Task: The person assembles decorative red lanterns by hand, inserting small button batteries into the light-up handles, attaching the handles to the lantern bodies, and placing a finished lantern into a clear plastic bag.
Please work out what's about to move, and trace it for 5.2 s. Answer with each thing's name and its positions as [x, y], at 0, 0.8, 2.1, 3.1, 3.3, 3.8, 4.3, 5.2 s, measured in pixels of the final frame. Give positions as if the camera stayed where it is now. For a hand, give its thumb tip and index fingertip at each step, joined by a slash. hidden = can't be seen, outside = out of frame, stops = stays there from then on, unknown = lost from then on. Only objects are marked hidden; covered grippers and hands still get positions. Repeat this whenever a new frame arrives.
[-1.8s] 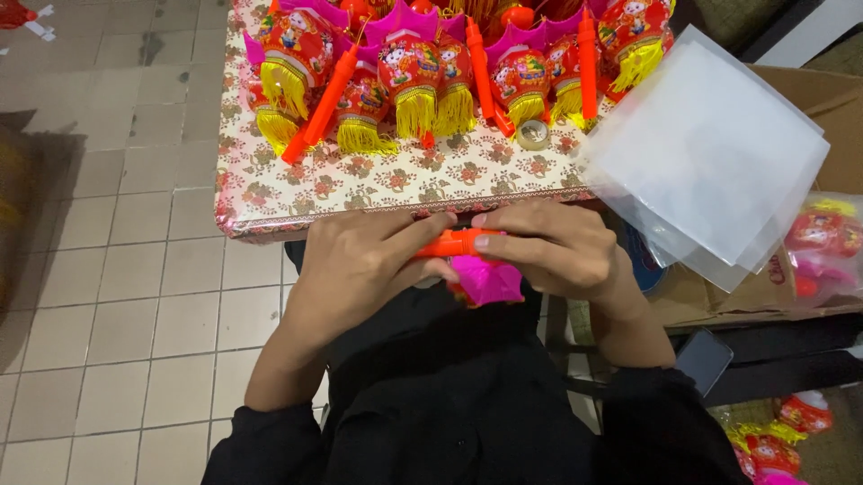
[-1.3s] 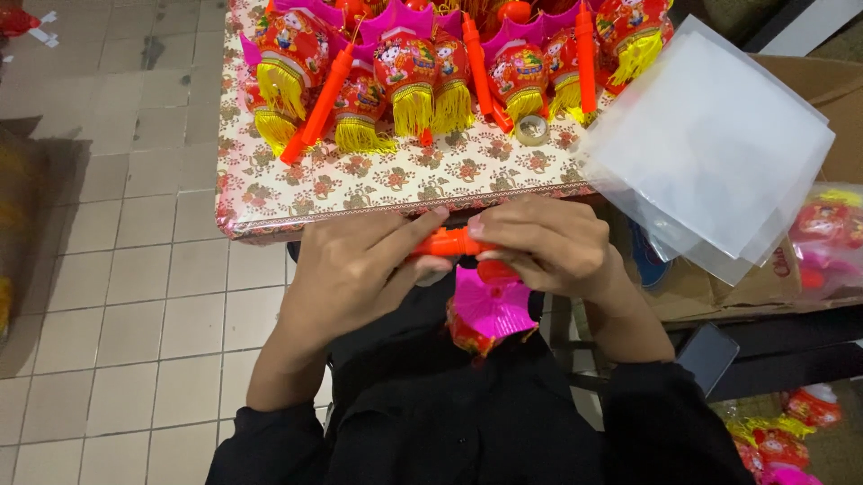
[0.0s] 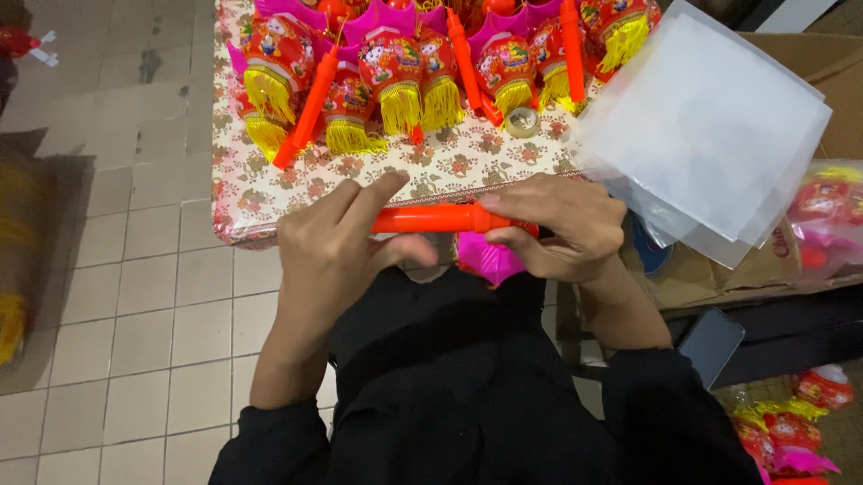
red lantern with pink top and yellow tassel: [488, 259] [486, 280] [498, 305] [430, 225] [412, 221] [442, 180] [465, 169] [448, 141]
red plastic lantern handle: [425, 218] [426, 233] [419, 236] [372, 154] [354, 144] [308, 149] [309, 144] [346, 139]
left hand: [444, 257]/[398, 183] [412, 243]/[407, 212] [411, 247]/[403, 224] [355, 182]/[382, 142] [343, 173]/[370, 138] [299, 167]/[344, 163] [299, 174]/[336, 174] [356, 158]/[370, 136]
right hand: [486, 231]/[489, 201] [485, 244]/[485, 225] [482, 245]/[483, 224] [517, 250]/[482, 143] [440, 281]/[434, 152] [446, 226]/[489, 109] [481, 216]/[520, 113] [452, 185]/[504, 89]

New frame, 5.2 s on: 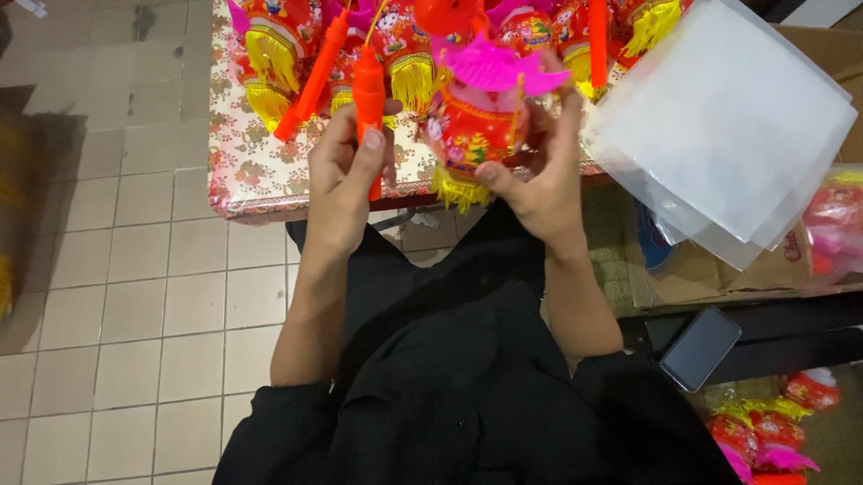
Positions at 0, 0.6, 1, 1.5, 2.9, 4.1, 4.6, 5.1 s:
red lantern with pink top and yellow tassel: [479, 119] [459, 116] [463, 111] [461, 108] [457, 150] [473, 187] [464, 190] [466, 194]
red plastic lantern handle: [368, 110] [385, 111] [377, 109] [379, 105] [404, 132] [404, 151] [403, 152] [402, 160]
left hand: [379, 132]/[394, 108] [401, 114]/[391, 94] [393, 117]/[373, 96] [392, 108]/[377, 90] [411, 141]/[388, 118] [396, 159]/[393, 144] [404, 157]/[409, 133] [424, 165]/[414, 146]
right hand: [480, 167]/[543, 65] [442, 149]/[490, 84] [448, 145]/[495, 75] [481, 120]/[521, 63] [429, 135]/[437, 108] [419, 145]/[415, 127] [416, 147]/[413, 134] [432, 158]/[421, 128]

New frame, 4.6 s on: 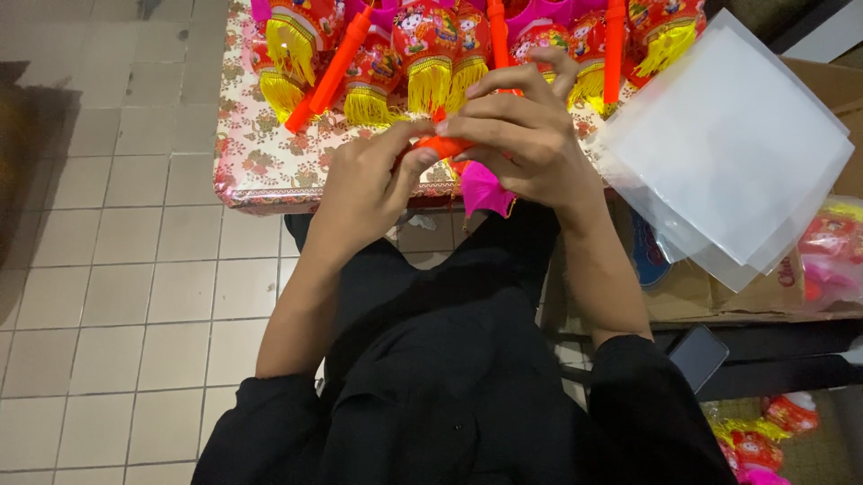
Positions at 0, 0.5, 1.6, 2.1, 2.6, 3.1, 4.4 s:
red lantern with pink top and yellow tassel: [485, 189] [487, 193] [461, 193] [417, 255] [456, 237] [412, 256] [415, 225]
red plastic lantern handle: [429, 147] [427, 155] [401, 151] [431, 169] [403, 166] [392, 196] [465, 163]
blue and white battery: hidden hidden [401, 132] [497, 115] [569, 102] [554, 115] [549, 113]
left hand: [431, 152]/[434, 128] [450, 161]/[439, 141] [454, 145]/[434, 122] [451, 164]/[438, 162] [447, 172]/[422, 161] [450, 193]/[420, 190] [406, 142]/[440, 135]
right hand: [442, 143]/[441, 129] [456, 155]/[448, 125] [435, 147]/[454, 134] [441, 160]/[444, 139] [585, 96]/[587, 94] [550, 124]/[556, 113] [473, 175]/[491, 154]

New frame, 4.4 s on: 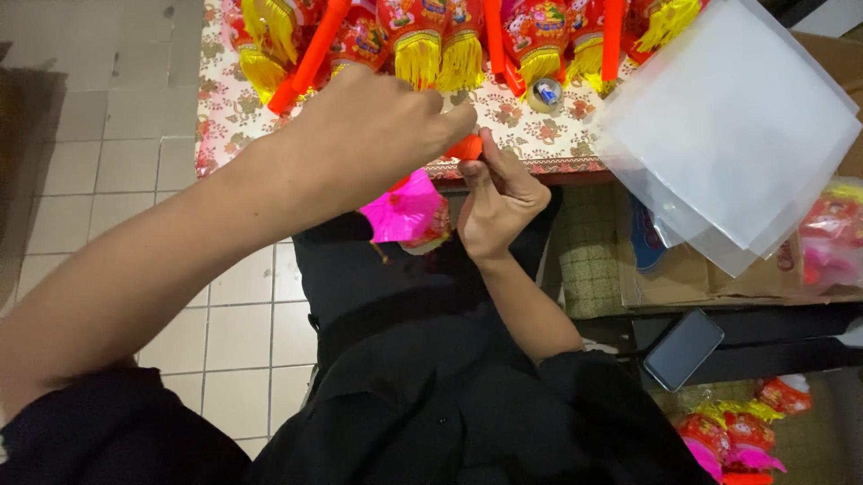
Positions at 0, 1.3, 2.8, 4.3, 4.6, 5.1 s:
red lantern with pink top and yellow tassel: [409, 213] [412, 220] [457, 228] [473, 235] [461, 237] [470, 237]
red plastic lantern handle: [461, 147] [469, 148] [432, 151] [417, 174] [406, 178] [403, 175]
blue and white battery: hidden [506, 150] [551, 87] stops
left hand: [398, 124]/[434, 116] [406, 136]/[454, 118] [482, 164]/[462, 155] [409, 188]/[415, 155] [393, 173]/[409, 159] [407, 189]/[414, 154]
right hand: [470, 160]/[489, 136] [502, 161]/[514, 150] [455, 191]/[474, 129] [474, 177]/[474, 169] [470, 182]/[472, 170] [469, 186]/[474, 168]

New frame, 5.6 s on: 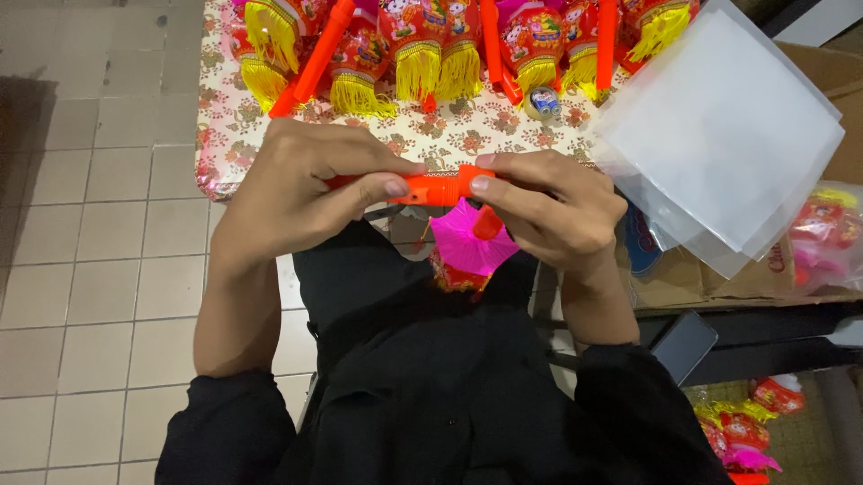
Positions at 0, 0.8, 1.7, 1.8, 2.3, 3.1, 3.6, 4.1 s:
red lantern with pink top and yellow tassel: [471, 249] [478, 244] [502, 233] [505, 232] [512, 215] [514, 223] [508, 219] [455, 200]
red plastic lantern handle: [418, 190] [425, 175] [445, 142] [447, 141] [450, 116] [465, 129] [458, 138] [408, 104]
left hand: [409, 185]/[420, 173] [440, 196]/[448, 165] [375, 108]/[390, 59] [398, 118]/[381, 55] [390, 112]/[397, 86] [426, 134]/[436, 124] [435, 142]/[442, 117] [394, 123]/[396, 61]
right hand: [481, 191]/[477, 180] [490, 186]/[487, 158] [518, 167]/[530, 135] [527, 162]/[536, 132] [537, 143]/[549, 107] [548, 137]/[544, 113] [496, 149]/[513, 128] [472, 174]/[486, 121]

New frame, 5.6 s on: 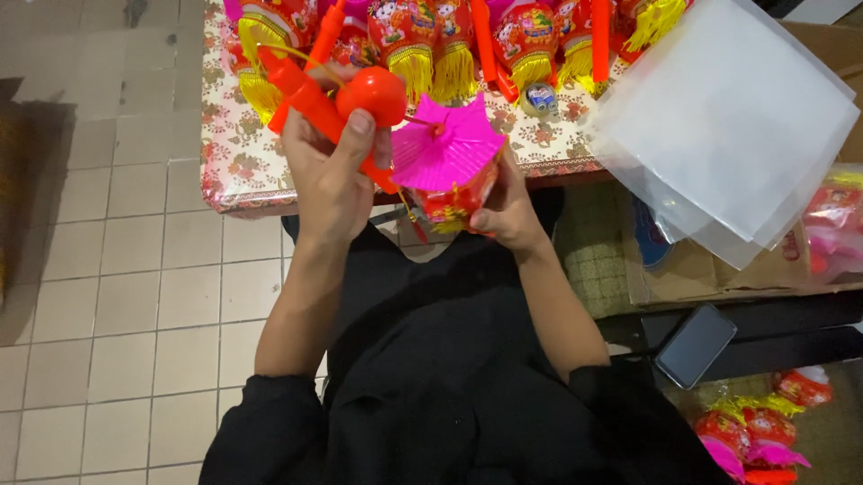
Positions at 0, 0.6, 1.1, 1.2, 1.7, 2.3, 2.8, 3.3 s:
red lantern with pink top and yellow tassel: [452, 168] [499, 143] [486, 161] [468, 156] [469, 141] [443, 122] [448, 119] [483, 118]
red plastic lantern handle: [324, 119] [323, 125] [369, 140] [363, 138] [358, 135] [403, 213] [313, 142] [354, 167]
left hand: [364, 113]/[351, 82] [365, 117]/[343, 87] [438, 162]/[400, 107] [410, 137]/[389, 102] [404, 154]/[379, 99] [390, 126]/[412, 105] [407, 149]/[307, 97] [435, 181]/[365, 116]
right hand: [469, 220]/[469, 133] [481, 210]/[557, 108] [471, 230]/[570, 146] [466, 220]/[522, 145] [506, 180]/[536, 113] [455, 158]/[498, 93] [512, 175]/[488, 77] [507, 175]/[541, 91]

